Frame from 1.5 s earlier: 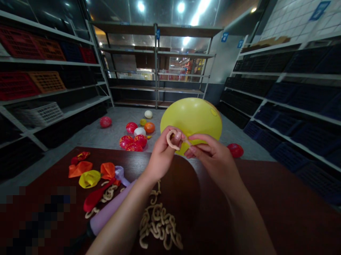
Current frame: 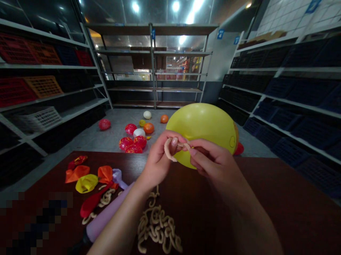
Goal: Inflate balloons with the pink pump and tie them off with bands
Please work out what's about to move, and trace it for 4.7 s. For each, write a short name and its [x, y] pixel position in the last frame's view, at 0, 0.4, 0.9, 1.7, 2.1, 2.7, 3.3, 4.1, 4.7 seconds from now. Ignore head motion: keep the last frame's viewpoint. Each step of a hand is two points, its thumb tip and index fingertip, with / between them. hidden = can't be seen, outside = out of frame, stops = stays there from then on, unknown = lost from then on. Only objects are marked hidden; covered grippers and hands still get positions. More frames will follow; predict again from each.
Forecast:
yellow balloon with cartoon print: [202, 129] [194, 124] [189, 120] [186, 126] [182, 120] [192, 126] [183, 118] [191, 111] [191, 119]
beige curved tying band: [176, 145] [179, 144] [186, 154] [182, 140] [196, 138] [193, 136] [188, 140] [198, 140] [176, 145]
left hand: [177, 140]/[185, 145] [182, 142]/[179, 141] [197, 155]/[194, 157] [167, 125]/[183, 148] [190, 145]/[197, 139] [191, 145]/[193, 145] [184, 140]/[184, 143] [194, 152]/[197, 141] [171, 132]/[168, 135]
right hand: [185, 150]/[182, 151] [193, 144]/[188, 144] [186, 149]/[181, 147] [184, 143]/[183, 148] [192, 141]/[190, 143] [193, 141]/[192, 140] [190, 143]/[186, 142] [192, 144]/[194, 141] [172, 151]/[174, 157]

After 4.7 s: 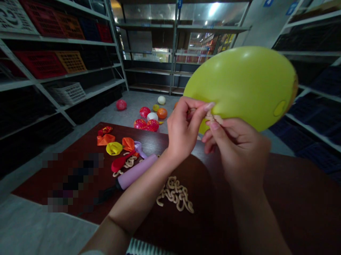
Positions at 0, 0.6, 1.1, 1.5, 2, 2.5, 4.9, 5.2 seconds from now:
yellow balloon with cartoon print: [240, 88] [272, 74] [236, 94] [232, 92] [236, 75] [193, 55] [136, 123] [136, 123]
beige curved tying band: [213, 117] [203, 118] [195, 120] [189, 120] [201, 118] hidden hidden hidden
pink balloon pump: [135, 173] [135, 173] [135, 173] [135, 173] [135, 173] hidden [192, 159] [191, 157]
red balloon: [119, 164] [119, 164] [119, 164] [119, 164] [119, 164] [119, 164] [176, 146] [186, 148]
left hand: [212, 102]/[204, 107] [199, 95]/[194, 107] [190, 102]/[183, 95] [184, 99]/[181, 97] [187, 100]/[183, 98] [201, 103]/[199, 95] [174, 136]/[181, 139] [175, 140]/[176, 139]
right hand: [210, 120]/[207, 130] [208, 126]/[204, 127] [203, 128]/[200, 131] [200, 129]/[196, 133] [210, 125]/[205, 127] [265, 119]/[243, 123] [197, 154]/[184, 154] [195, 153]/[185, 149]

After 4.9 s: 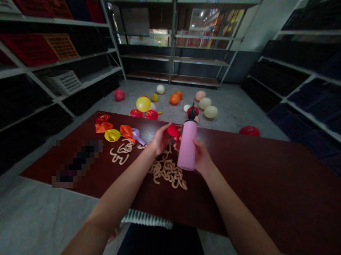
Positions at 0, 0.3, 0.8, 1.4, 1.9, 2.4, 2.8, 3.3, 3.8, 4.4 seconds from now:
pink balloon pump: [188, 143] [187, 140] [188, 141] [183, 142] [186, 159] [186, 158] [185, 159] [183, 155] [175, 157] [165, 146]
red balloon: [173, 131] [182, 132] [180, 134] [171, 128] [133, 121] [140, 118] [138, 119] [148, 121] [143, 122] [105, 118]
left hand: [171, 122]/[178, 125] [172, 126]/[174, 125] [180, 130]/[187, 138] [176, 128]/[179, 130] [140, 117]/[141, 112] [146, 116]/[147, 112] [146, 116]/[147, 112] [153, 116]/[158, 119] [148, 116]/[151, 124] [118, 117]/[123, 121]
right hand: [192, 138]/[180, 138] [191, 137]/[182, 134] [195, 138]/[181, 136] [189, 141]/[179, 134] [185, 155]/[178, 154] [185, 153]/[178, 153] [184, 154]/[179, 152] [183, 151]/[175, 154] [176, 154]/[167, 152] [172, 157]/[170, 141]

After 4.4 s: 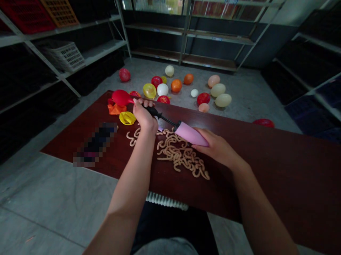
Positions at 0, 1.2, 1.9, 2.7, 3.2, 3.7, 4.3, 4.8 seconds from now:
pink balloon pump: [189, 134] [188, 133] [198, 132] [189, 132] [185, 131] [191, 134] [189, 131] [192, 132]
red balloon: [121, 98] [144, 102] [112, 99] [142, 99] [125, 101] [125, 97] [146, 102] [118, 102]
left hand: [134, 98]/[141, 103] [155, 104]/[161, 109] [127, 97]/[135, 103] [154, 101]/[161, 108] [139, 100]/[146, 105] [141, 98]/[149, 105] [155, 102]/[161, 109] [131, 100]/[136, 105]
right hand: [192, 146]/[190, 128] [190, 144]/[192, 129] [201, 140]/[200, 126] [190, 142]/[192, 127] [189, 140]/[191, 125] [192, 143]/[195, 128] [193, 141]/[195, 126] [195, 140]/[196, 125]

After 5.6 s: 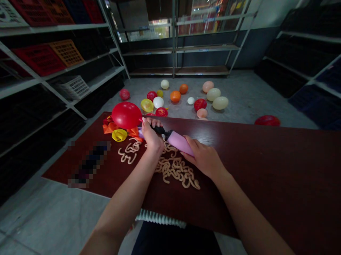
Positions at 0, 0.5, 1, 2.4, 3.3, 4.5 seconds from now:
pink balloon pump: [179, 142] [179, 141] [182, 139] [192, 135] [202, 134] [204, 135]
red balloon: [126, 115] [116, 122] hidden [92, 125] [140, 115] [117, 117]
left hand: [144, 116]/[150, 125] [131, 120]/[136, 124] unknown
right hand: [182, 152]/[183, 137] [183, 149]/[183, 133] [186, 148]/[187, 131] [203, 140]/[204, 129] [211, 137]/[212, 124] [216, 137]/[214, 129]

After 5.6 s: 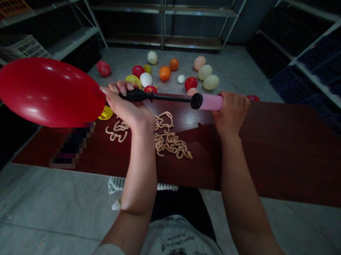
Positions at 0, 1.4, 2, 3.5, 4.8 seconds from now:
pink balloon pump: [208, 102] [202, 103] [216, 104] [210, 101] [198, 104]
red balloon: [52, 93] [109, 99] [86, 88] [61, 94] [111, 97]
left hand: [96, 86]/[116, 95] [118, 85]/[135, 96] [117, 79]/[139, 95] [97, 75]/[123, 95] [133, 90]/[143, 97]
right hand: [215, 103]/[217, 97] [213, 107]/[213, 96] [221, 108]/[221, 99] [216, 109]/[214, 100] [210, 110]/[207, 99]

